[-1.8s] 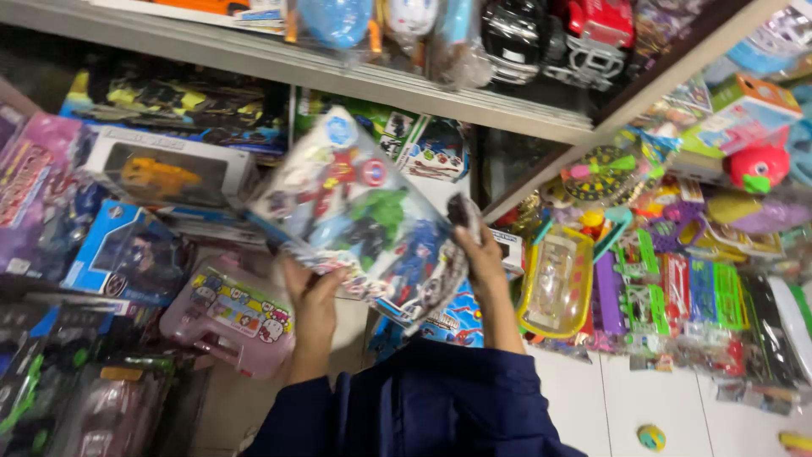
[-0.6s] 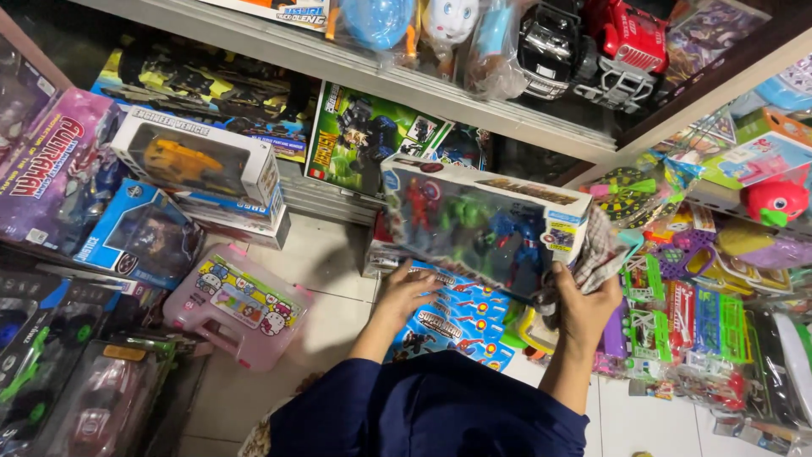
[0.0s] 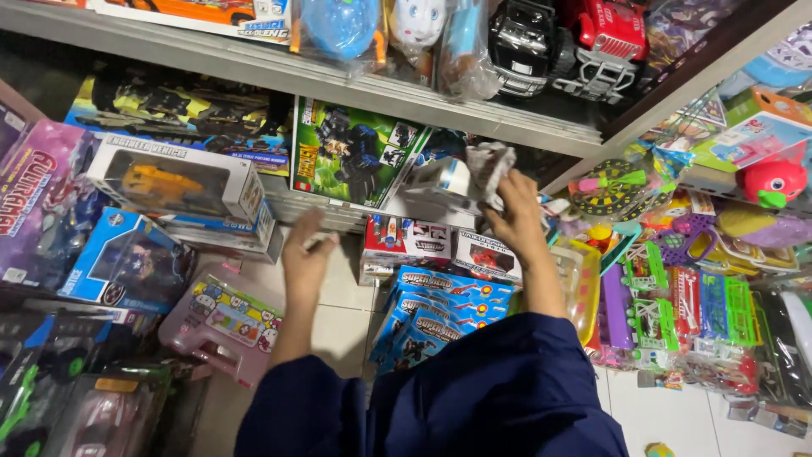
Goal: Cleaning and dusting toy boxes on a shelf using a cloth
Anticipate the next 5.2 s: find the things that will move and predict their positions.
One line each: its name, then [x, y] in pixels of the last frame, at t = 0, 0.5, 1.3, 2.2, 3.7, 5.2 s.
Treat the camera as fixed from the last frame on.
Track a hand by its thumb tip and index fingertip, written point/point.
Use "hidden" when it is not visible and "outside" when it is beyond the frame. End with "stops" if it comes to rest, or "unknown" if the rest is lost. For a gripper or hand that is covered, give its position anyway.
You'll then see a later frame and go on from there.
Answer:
white Avengers figure box: [434, 193] [436, 180] [445, 182] [437, 170] [436, 178] [452, 165]
checkered cloth: [490, 171] [466, 150] [496, 163] [514, 164] [456, 218] [481, 179]
green building-block box: [351, 155] [366, 132] [362, 135] [339, 147] [328, 151] [347, 163]
left hand: [336, 238]/[314, 210] [329, 141]/[297, 91] [323, 127]/[303, 90] [267, 147]/[274, 167] [283, 153]/[265, 159] [406, 187]/[391, 137]
right hand: [478, 207]/[486, 184] [464, 175]/[466, 149] [477, 183]/[497, 156] [474, 180]/[502, 155] [461, 205]/[485, 173] [494, 169]/[513, 148]

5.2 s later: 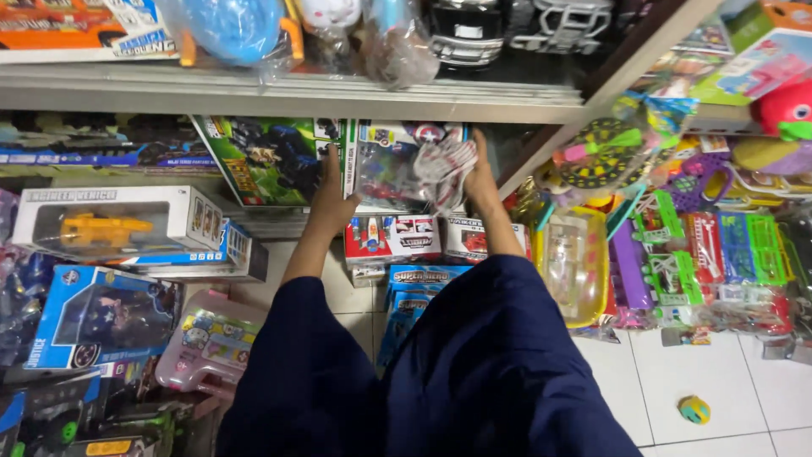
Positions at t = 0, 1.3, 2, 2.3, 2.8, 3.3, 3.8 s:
white Avengers figure box: [403, 165] [508, 254] stops
checkered cloth: [444, 169] [502, 287] [473, 347] [460, 334] [462, 298] [487, 236] [386, 452]
blue Super Hero box: [406, 317] [406, 317] [459, 349] [443, 350] [449, 324] [424, 385] [420, 402]
left hand: [361, 195]/[333, 143] [419, 358]/[422, 347] [424, 352]/[410, 328] [426, 349]/[416, 337] [423, 288]/[416, 295] outside outside
right hand: [455, 156]/[474, 129] [516, 287]/[525, 267] [468, 356]/[476, 325] [467, 346]/[468, 321] [456, 322]/[473, 278] [475, 271]/[497, 233] outside/[351, 434]

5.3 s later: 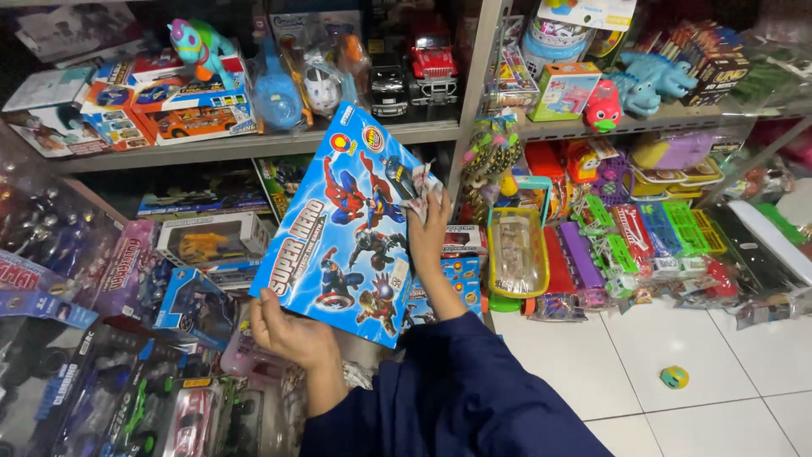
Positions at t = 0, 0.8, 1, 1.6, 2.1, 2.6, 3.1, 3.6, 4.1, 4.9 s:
checkered cloth: [422, 188] [423, 213] [410, 227] [438, 187] [432, 228] [421, 263] [382, 166] [424, 160] [430, 129] [413, 211]
blue Super Hero box: [345, 228] [359, 228] [350, 230] [336, 237] [333, 219] [344, 210] [385, 233] [366, 252] [370, 237] [328, 198]
left hand: [267, 284]/[280, 305] [324, 279]/[319, 273] [325, 271]/[325, 267] [330, 275]/[333, 259] [329, 295]/[329, 272] [334, 289]/[279, 272] [356, 311]/[323, 275] [334, 322]/[305, 293] [316, 282]/[283, 253] [321, 257]/[302, 241]
right hand: [406, 211]/[427, 189] [418, 228]/[435, 209] [412, 245]/[423, 231] [424, 210]/[444, 186] [420, 218]/[414, 214] [414, 256]/[415, 241] [354, 188]/[380, 142] [418, 147]/[419, 147] [416, 153]/[436, 132] [400, 242]/[411, 212]

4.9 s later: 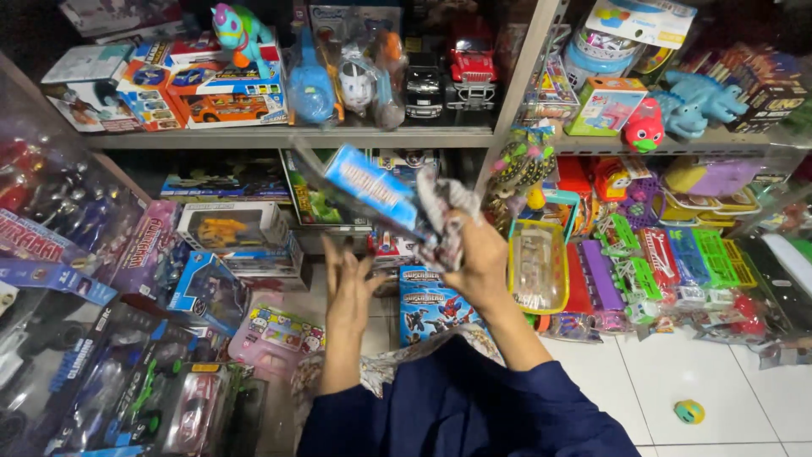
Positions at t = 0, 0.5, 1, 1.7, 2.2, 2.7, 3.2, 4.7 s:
checkered cloth: [444, 216] [380, 270] [436, 242] [355, 284] [445, 176] [434, 192] [378, 240] [349, 298]
blue Super Hero box: [362, 197] [323, 213] [375, 241] [412, 237] [389, 263] [377, 259] [379, 254] [385, 253]
left hand: [347, 254]/[326, 236] [330, 276]/[334, 267] [348, 290]/[336, 287] [370, 308]/[343, 283] [374, 318]/[345, 300] [355, 320]/[324, 298] [356, 311]/[328, 294] [343, 333]/[308, 301]
right hand: [429, 247]/[443, 217] [410, 287]/[387, 248] [470, 196]/[481, 183] [344, 306]/[335, 269] [433, 191]/[439, 180] [419, 210]/[411, 182] [364, 273]/[356, 238] [330, 311]/[318, 284]

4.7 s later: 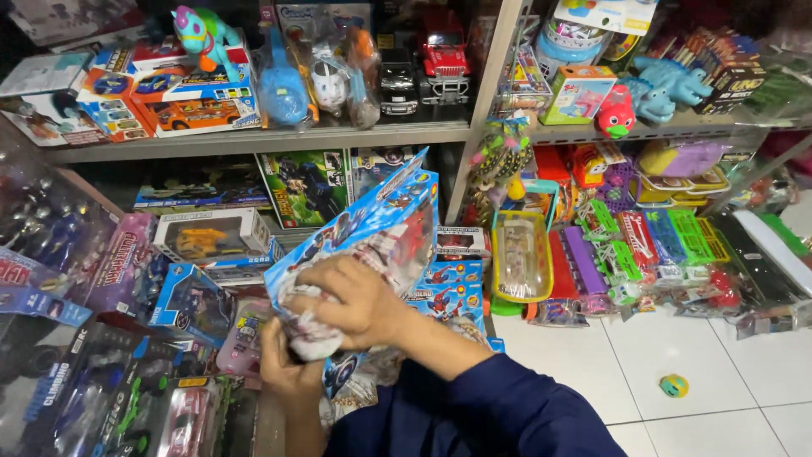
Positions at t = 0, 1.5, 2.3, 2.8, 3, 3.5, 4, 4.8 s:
checkered cloth: [324, 311] [380, 244] [435, 101] [381, 284] [366, 288] [403, 154] [319, 252] [430, 185]
blue Super Hero box: [362, 260] [324, 217] [343, 222] [304, 212] [302, 219] [335, 226] [356, 238] [312, 249]
left hand: [322, 345]/[285, 315] [277, 289]/[267, 278] [308, 305]/[301, 290] [293, 306]/[291, 288] [303, 303]/[284, 291] [326, 316]/[300, 301] [312, 309]/[298, 291] [235, 323]/[225, 302]
right hand: [304, 325]/[290, 299] [369, 272]/[370, 231] [423, 120]/[438, 88] [370, 298]/[376, 268] [353, 327]/[351, 287] [396, 178]/[414, 144] [318, 287]/[295, 257] [426, 203]/[417, 196]

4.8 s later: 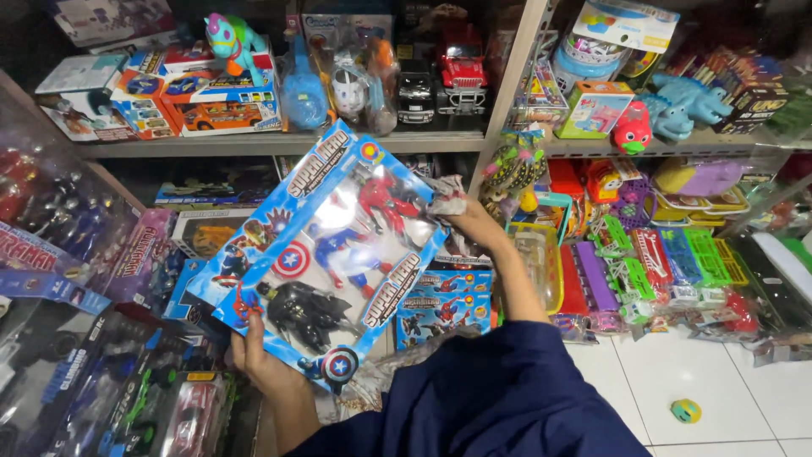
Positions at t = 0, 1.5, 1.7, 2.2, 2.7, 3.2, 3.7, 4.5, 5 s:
checkered cloth: [445, 196] [453, 209] [459, 196] [417, 269] [444, 180] [444, 213] [494, 203] [497, 148] [323, 287]
blue Super Hero box: [330, 254] [346, 225] [349, 245] [331, 243] [321, 240] [349, 204] [353, 229] [347, 244] [375, 235]
left hand: [254, 322]/[246, 302] [227, 306]/[292, 251] [316, 281]/[328, 274] [316, 276]/[325, 272] [308, 295]/[323, 286] [258, 343]/[295, 248] [301, 305]/[280, 290] [310, 311]/[277, 296] [339, 310]/[311, 296]
right hand: [441, 213]/[433, 206] [434, 227]/[442, 211] [451, 210]/[449, 198] [392, 283]/[394, 260] [435, 198]/[436, 187] [415, 221]/[428, 204] [482, 198]/[480, 187] [498, 155]/[514, 130] [328, 299]/[306, 276]

